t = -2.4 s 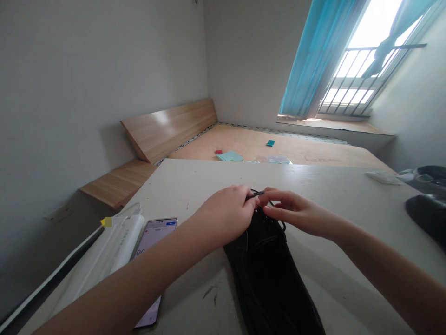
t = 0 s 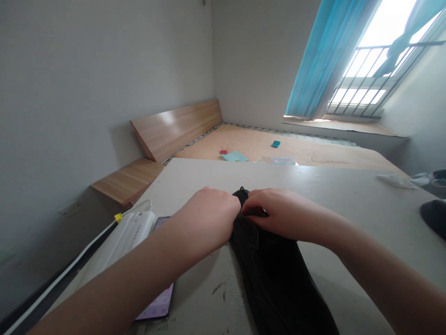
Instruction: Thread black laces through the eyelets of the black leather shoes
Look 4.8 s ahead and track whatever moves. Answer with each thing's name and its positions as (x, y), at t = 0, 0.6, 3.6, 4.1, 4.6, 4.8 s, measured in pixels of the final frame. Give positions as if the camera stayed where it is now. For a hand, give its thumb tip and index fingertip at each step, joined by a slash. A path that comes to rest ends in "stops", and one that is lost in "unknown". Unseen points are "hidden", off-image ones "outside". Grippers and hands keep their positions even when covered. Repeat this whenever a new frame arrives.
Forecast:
black leather shoe: (277, 268) (277, 268) (271, 308) (286, 284) (286, 272) (286, 272)
black shoelace: (241, 197) (242, 199) (253, 240) (277, 181) (263, 194) (265, 195)
left hand: (228, 214)/(226, 226) (230, 216)/(232, 222) (279, 237)/(281, 229) (279, 218)/(293, 209) (216, 139)/(258, 125) (215, 139)/(256, 130)
right hand: (250, 217)/(245, 222) (250, 215)/(251, 220) (257, 253)/(230, 258) (274, 188)/(254, 200) (247, 240)/(230, 257) (256, 258)/(212, 262)

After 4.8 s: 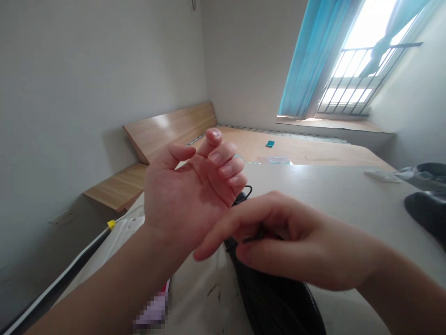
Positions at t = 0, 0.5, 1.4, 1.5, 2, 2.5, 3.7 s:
black leather shoe: (273, 293) (273, 293) (273, 293) (273, 293) (273, 293) (273, 293) (270, 269)
black shoelace: (245, 195) (276, 193) (269, 196) (268, 197) (268, 202) (258, 196) (284, 206)
left hand: (198, 144)/(239, 133) (255, 183)/(270, 180) (243, 186)/(247, 198) (248, 181)/(245, 202) (254, 192)/(257, 202) (247, 168)/(244, 175) (244, 209)/(250, 202)
right hand: (237, 256)/(193, 261) (267, 152)/(251, 170) (258, 154)/(256, 173) (252, 159)/(254, 177) (239, 175)/(243, 187) (246, 162)/(251, 180) (294, 192)/(306, 199)

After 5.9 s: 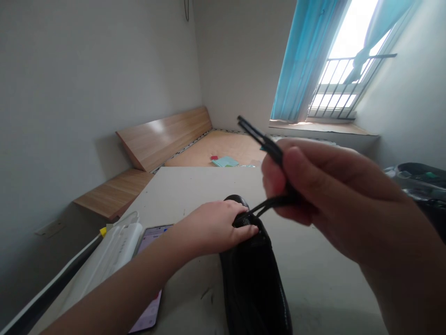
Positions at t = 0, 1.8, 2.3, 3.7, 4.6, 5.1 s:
black shoelace: (268, 203) (226, 212) (237, 210) (243, 210) (233, 212) (272, 207)
right hand: (280, 148)/(275, 202) (271, 223)/(284, 235) (262, 223)/(259, 229) (249, 189)/(251, 198) (236, 204)/(237, 211) (323, 174)/(312, 186)

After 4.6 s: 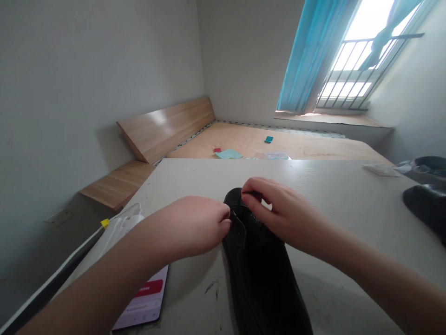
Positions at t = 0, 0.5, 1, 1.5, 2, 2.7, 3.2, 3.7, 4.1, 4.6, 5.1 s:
black leather shoe: (263, 266) (262, 266) (266, 270) (271, 274) (271, 274) (271, 274) (271, 274) (290, 277) (288, 281) (280, 261) (264, 267)
black shoelace: (241, 207) (308, 204) (295, 196) (284, 218) (277, 212) (263, 211) (245, 179) (259, 184) (257, 183) (272, 175) (278, 204)
left hand: (230, 219)/(220, 236) (248, 211)/(259, 202) (258, 212)/(271, 193) (276, 196)/(287, 199) (265, 178)/(273, 182) (269, 173)/(270, 173) (219, 116)/(223, 108) (295, 273)/(289, 264) (275, 280)/(272, 279) (287, 268)/(273, 255) (244, 131)/(232, 181)

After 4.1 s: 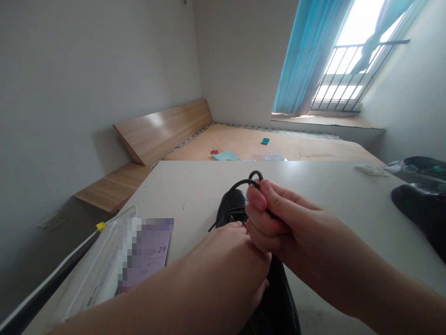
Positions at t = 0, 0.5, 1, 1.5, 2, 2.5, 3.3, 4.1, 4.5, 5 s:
black leather shoe: (277, 277) (269, 258) (255, 264) (255, 264) (255, 264) (255, 266) (254, 269) (253, 270) (252, 277) (248, 269)
black shoelace: (247, 184) (259, 177) (264, 203) (255, 211) (251, 213) (251, 212) (249, 215) (245, 217) (235, 215) (253, 192)
left hand: (265, 277)/(263, 276) (274, 264)/(263, 252) (230, 137)/(219, 183) (223, 223)/(207, 243) (226, 229)/(218, 248) (235, 225)/(224, 235) (250, 231)/(233, 239) (228, 232)/(234, 231) (224, 232)/(232, 222) (248, 204)/(248, 221)
right hand: (253, 181)/(263, 213) (277, 151)/(286, 172) (353, 103)/(382, 122) (279, 220)/(290, 233) (270, 218)/(286, 235) (273, 222)/(281, 236) (272, 227)/(263, 235) (248, 221)/(243, 224) (240, 229)/(237, 230) (259, 177)/(260, 192)

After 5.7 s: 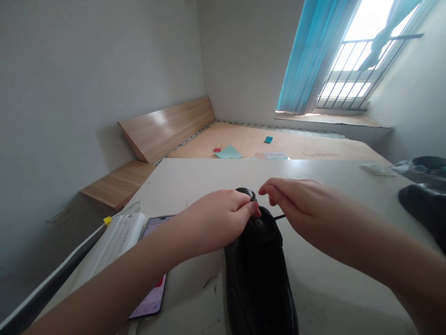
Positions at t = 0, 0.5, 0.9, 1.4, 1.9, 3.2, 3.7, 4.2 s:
black leather shoe: (258, 264) (259, 263) (258, 265) (244, 265) (251, 272) (252, 268) stops
black shoelace: (263, 208) (262, 204) (262, 205) (252, 197) (257, 184) (266, 200) (266, 198) (261, 196)
left hand: (260, 204)/(256, 226) (256, 204)/(257, 222) (256, 204)/(258, 221) (256, 201)/(260, 221) (271, 173)/(277, 218) (271, 180)/(261, 208) (272, 183)/(272, 210) (264, 198)/(261, 225)
right hand: (272, 192)/(264, 202) (271, 193)/(270, 210) (292, 214)/(287, 226) (264, 233)/(269, 255) (260, 235)/(269, 257) (265, 201)/(276, 212) (281, 191)/(298, 212) unknown

